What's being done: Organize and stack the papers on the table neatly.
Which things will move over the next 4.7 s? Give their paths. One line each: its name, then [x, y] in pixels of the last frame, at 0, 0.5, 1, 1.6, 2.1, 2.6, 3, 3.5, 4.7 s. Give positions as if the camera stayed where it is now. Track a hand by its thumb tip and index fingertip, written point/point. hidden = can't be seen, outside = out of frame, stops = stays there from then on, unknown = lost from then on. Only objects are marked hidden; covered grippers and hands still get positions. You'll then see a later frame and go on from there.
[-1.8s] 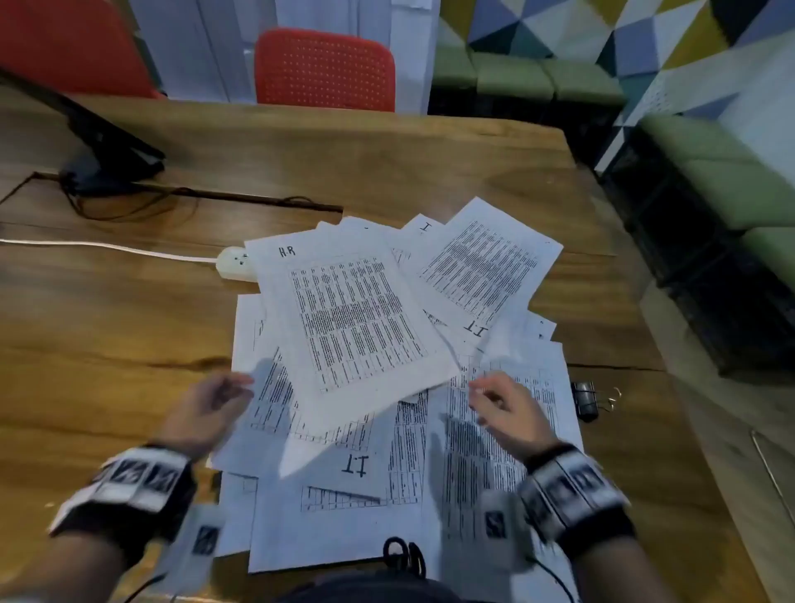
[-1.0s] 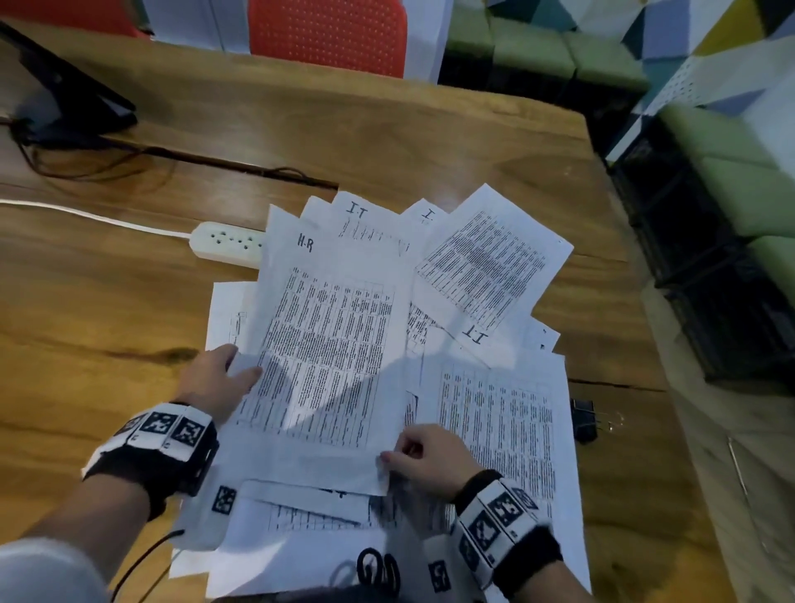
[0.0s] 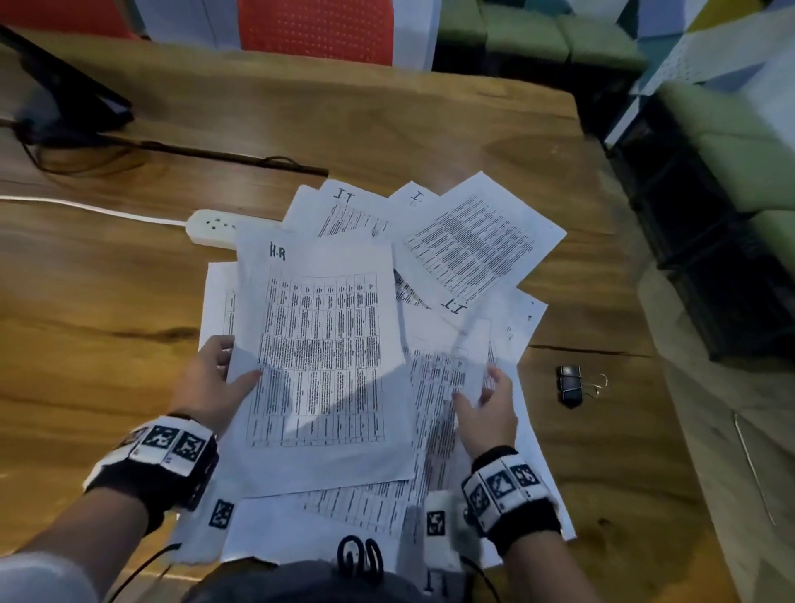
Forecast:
printed sheet marked H.R: [320, 358] [321, 388] [325, 390] [315, 385] [283, 389] hidden hidden hidden [259, 331]
printed sheet marked I.T: [475, 246] [475, 246] [475, 246] [502, 262] [380, 329] [323, 367] [332, 368] [330, 368] [359, 374]
stack of printed papers: [416, 416] [340, 412] [336, 406] [331, 405] [332, 465] [330, 395] [334, 388] [335, 383] [371, 384]
left hand: [261, 372]/[239, 343] [289, 385]/[270, 346] [278, 389]/[268, 358] [277, 390]/[269, 365] [259, 355]/[249, 357] [245, 337]/[268, 363] [276, 384]/[272, 361] [276, 374]/[274, 357] [303, 391]/[299, 369]
right hand: [458, 389]/[483, 366] [413, 362]/[416, 363] [482, 298]/[524, 326] [496, 332]/[505, 331] [421, 428]/[423, 419] [381, 450]/[396, 450] [447, 343]/[466, 341] [437, 412]/[426, 413] [503, 392]/[497, 391]

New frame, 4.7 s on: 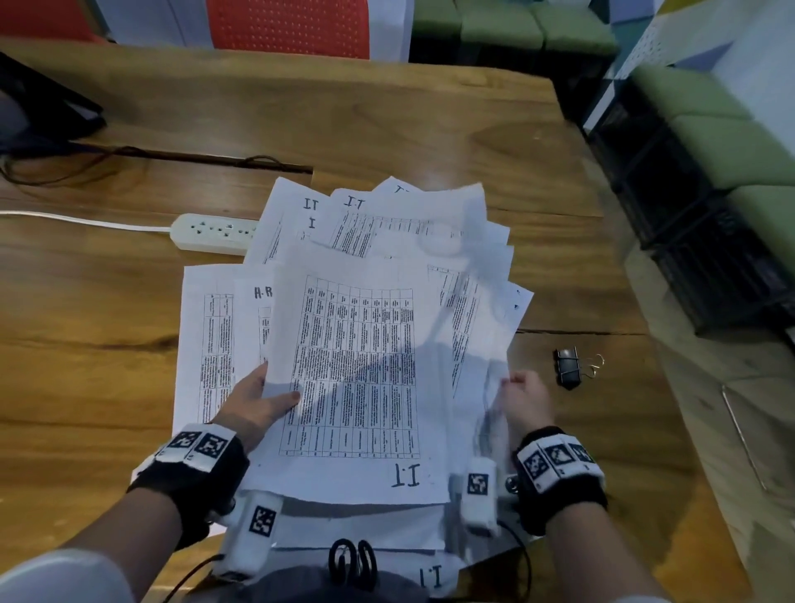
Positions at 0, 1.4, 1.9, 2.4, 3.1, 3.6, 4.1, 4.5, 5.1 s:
printed sheet marked H.R: [255, 329] [255, 329] [255, 329] [261, 354] hidden hidden hidden hidden hidden
stack of printed papers: [370, 379] [387, 382] [383, 382] [368, 377] [350, 377] [337, 389] [334, 386] [340, 385] [342, 389]
left hand: [302, 391]/[296, 369] [312, 363]/[322, 346] [316, 434]/[336, 419] [262, 363]/[243, 328] [294, 353]/[279, 340] [282, 383]/[280, 367] [282, 381]/[276, 367] [288, 376]/[278, 367] [296, 384]/[281, 379]
right hand: [502, 378]/[496, 378] [450, 382]/[467, 386] [438, 402]/[453, 403] [438, 388]/[444, 374] [419, 382]/[421, 372] [431, 322]/[431, 341] [439, 273]/[443, 284] [455, 331]/[444, 320] [436, 362]/[431, 342]

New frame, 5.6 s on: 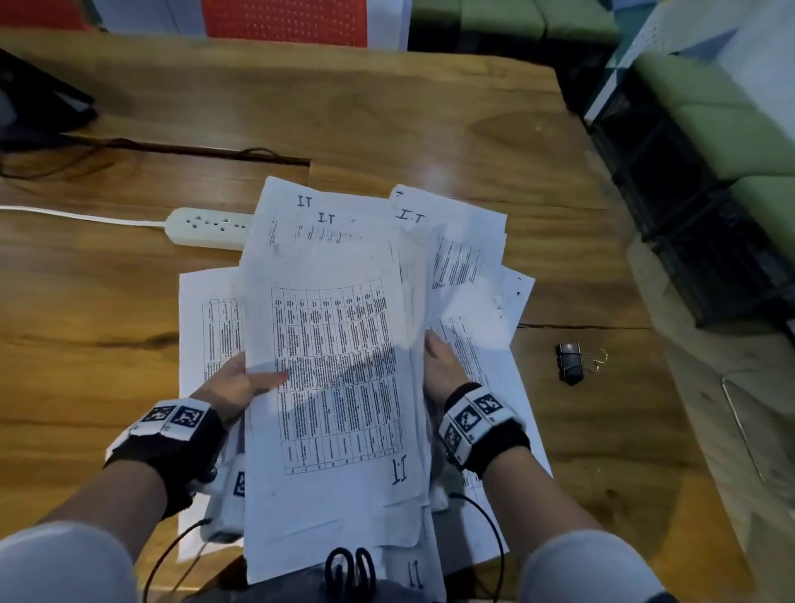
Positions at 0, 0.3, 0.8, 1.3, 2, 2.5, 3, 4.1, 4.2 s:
stack of printed papers: [338, 385] [348, 382] [363, 382] [385, 364] [391, 369] [387, 359] [385, 358] [372, 355] [359, 355]
left hand: [294, 373]/[288, 353] [281, 378]/[282, 359] [317, 378]/[304, 365] [334, 368]/[316, 367] [268, 336]/[240, 325] [293, 362]/[288, 358] [289, 358]/[295, 358] [300, 405]/[314, 386] [275, 394]/[302, 369]
right hand: [408, 335]/[402, 339] [484, 373]/[505, 362] [467, 389]/[458, 384] [458, 373]/[455, 361] [444, 394]/[451, 400] [437, 410]/[443, 399] [443, 401]/[438, 391] [449, 349]/[450, 309] [424, 353]/[432, 334]

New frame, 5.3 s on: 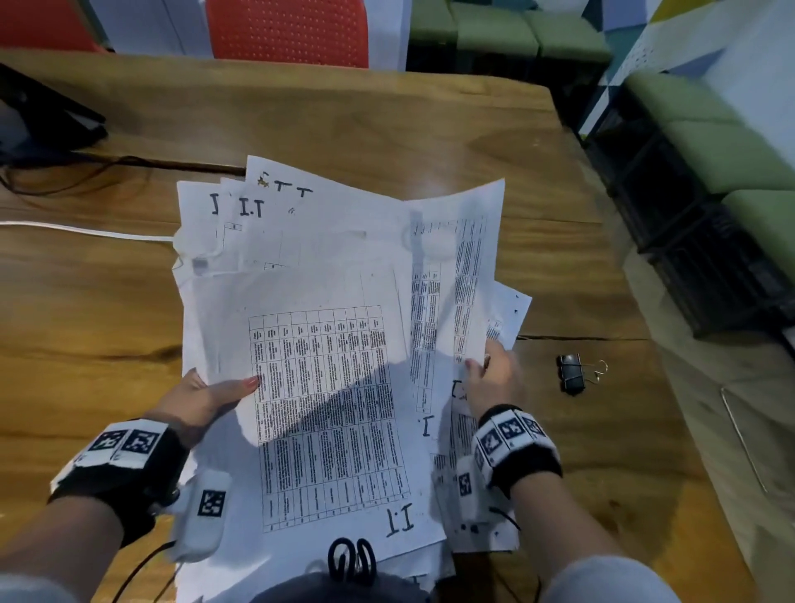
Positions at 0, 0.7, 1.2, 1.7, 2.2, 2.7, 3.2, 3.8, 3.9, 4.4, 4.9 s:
stack of printed papers: [323, 392] [332, 400] [338, 401] [320, 426] [334, 399] [340, 395] [326, 384] [324, 391] [325, 391] [328, 395] [319, 448]
printed sheet marked ADMIN: hidden hidden hidden [442, 185] [543, 203] stops
bunch of printed sheets marked I.T: [453, 298] [467, 251] [467, 124] [388, 320] [350, 337] hidden hidden hidden hidden hidden hidden
bunch of printed sheets marked HR: hidden hidden hidden hidden [481, 325] [481, 325] [480, 335] [462, 279] [463, 277] [528, 168] [391, 242]
left hand: [271, 376]/[265, 386] [283, 373]/[278, 381] [278, 378]/[273, 393] [281, 366]/[262, 381] [289, 379]/[264, 387] [297, 354]/[271, 361] [277, 370]/[260, 362] [280, 372]/[255, 372] [278, 372]/[253, 369] [282, 374]/[270, 376] [285, 350]/[255, 366]
right hand: [472, 357]/[478, 349] [499, 318]/[505, 312] [547, 191]/[545, 194] [466, 350]/[465, 347] [426, 334]/[433, 328] [427, 386]/[437, 399] [483, 360]/[510, 359] [460, 343]/[465, 336] [478, 336]/[485, 327] [570, 269]/[574, 279] [466, 327]/[465, 317]

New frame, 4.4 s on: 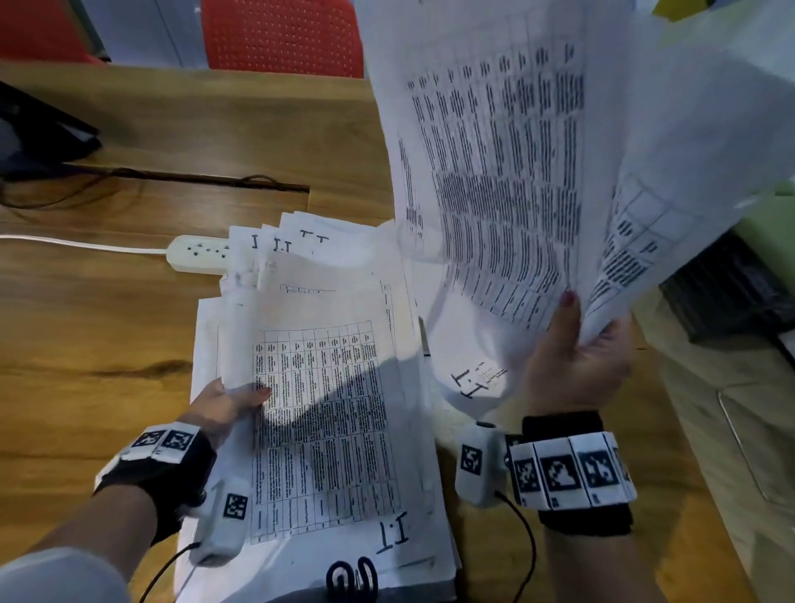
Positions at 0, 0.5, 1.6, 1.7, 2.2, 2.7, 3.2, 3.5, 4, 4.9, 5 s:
stack of printed papers: [323, 410] [315, 465] [331, 393] [333, 389] [357, 385] [411, 395] [408, 401] [407, 406] [410, 405] [401, 390] [398, 394]
bunch of printed sheets marked HR: [522, 187] [386, 258] [325, 377] [328, 377] hidden hidden hidden hidden hidden hidden hidden
bunch of printed table sheets: [207, 351] [207, 351] [207, 351] [207, 351] [207, 351] [207, 351] [274, 361] [291, 346] [288, 305] [399, 389] [395, 395]
left hand: [276, 389]/[264, 391] [279, 366]/[249, 380] [296, 397]/[282, 378] [303, 400]/[296, 375] [309, 422]/[316, 396] [234, 370]/[196, 350] [300, 354]/[276, 350] [311, 349]/[293, 350] [257, 278]/[264, 278] [356, 345]/[329, 313] [360, 343]/[340, 320]
right hand: [566, 286]/[570, 297] [461, 342]/[461, 332] [408, 385]/[403, 391] [404, 392]/[405, 398] [424, 371]/[428, 342] [455, 412]/[462, 416] [456, 409]/[464, 414] [452, 409]/[460, 413] [455, 401]/[464, 410] [519, 372]/[463, 386] [476, 385]/[455, 408]

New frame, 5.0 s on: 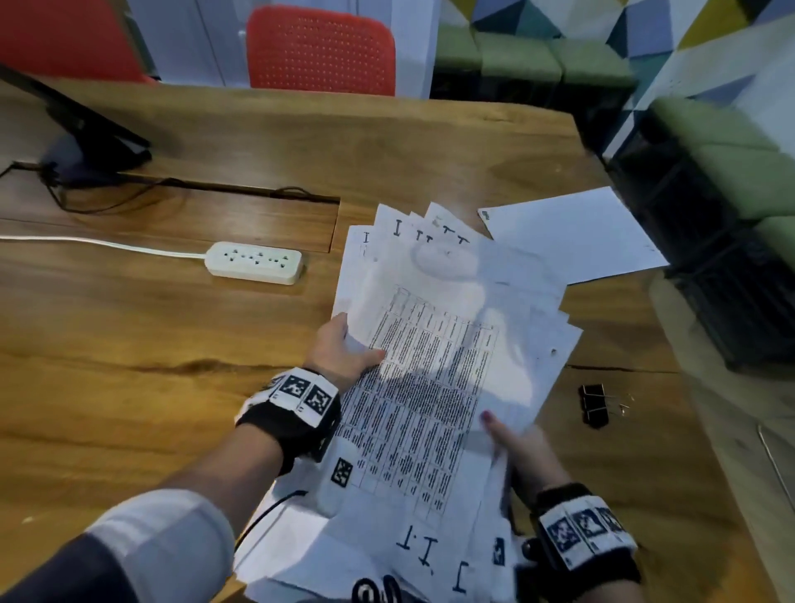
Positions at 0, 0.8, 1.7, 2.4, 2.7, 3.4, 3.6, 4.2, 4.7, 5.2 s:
stack of printed papers: [420, 404] [334, 387] [354, 405] [365, 399] [366, 391] [363, 402] [358, 407] [365, 443] [361, 463] [361, 431]
printed sheet marked ADMIN: [576, 234] [576, 234] [576, 234] [576, 234] [561, 223] [533, 271] [521, 286] [408, 345] [392, 334] [403, 369]
printed sheet marked I.T: [354, 264] [354, 264] [514, 253] [370, 357] [368, 362] [369, 364] [369, 366] hidden hidden hidden
left hand: [385, 351]/[365, 328] [284, 377]/[281, 377] [311, 364]/[303, 368] [322, 378]/[296, 374] [320, 383]/[310, 373] [316, 388]/[303, 374] [316, 387]/[303, 370] [314, 402]/[308, 390] [305, 402]/[314, 387] [316, 386]/[321, 382]
right hand: [500, 399]/[476, 422] [454, 343]/[488, 355] [508, 307]/[529, 294] [489, 325]/[501, 313] [525, 294]/[533, 272] [523, 337]/[514, 334] [542, 295]/[536, 289] [472, 252]/[473, 248] [501, 258]/[500, 260] [512, 271]/[506, 272]

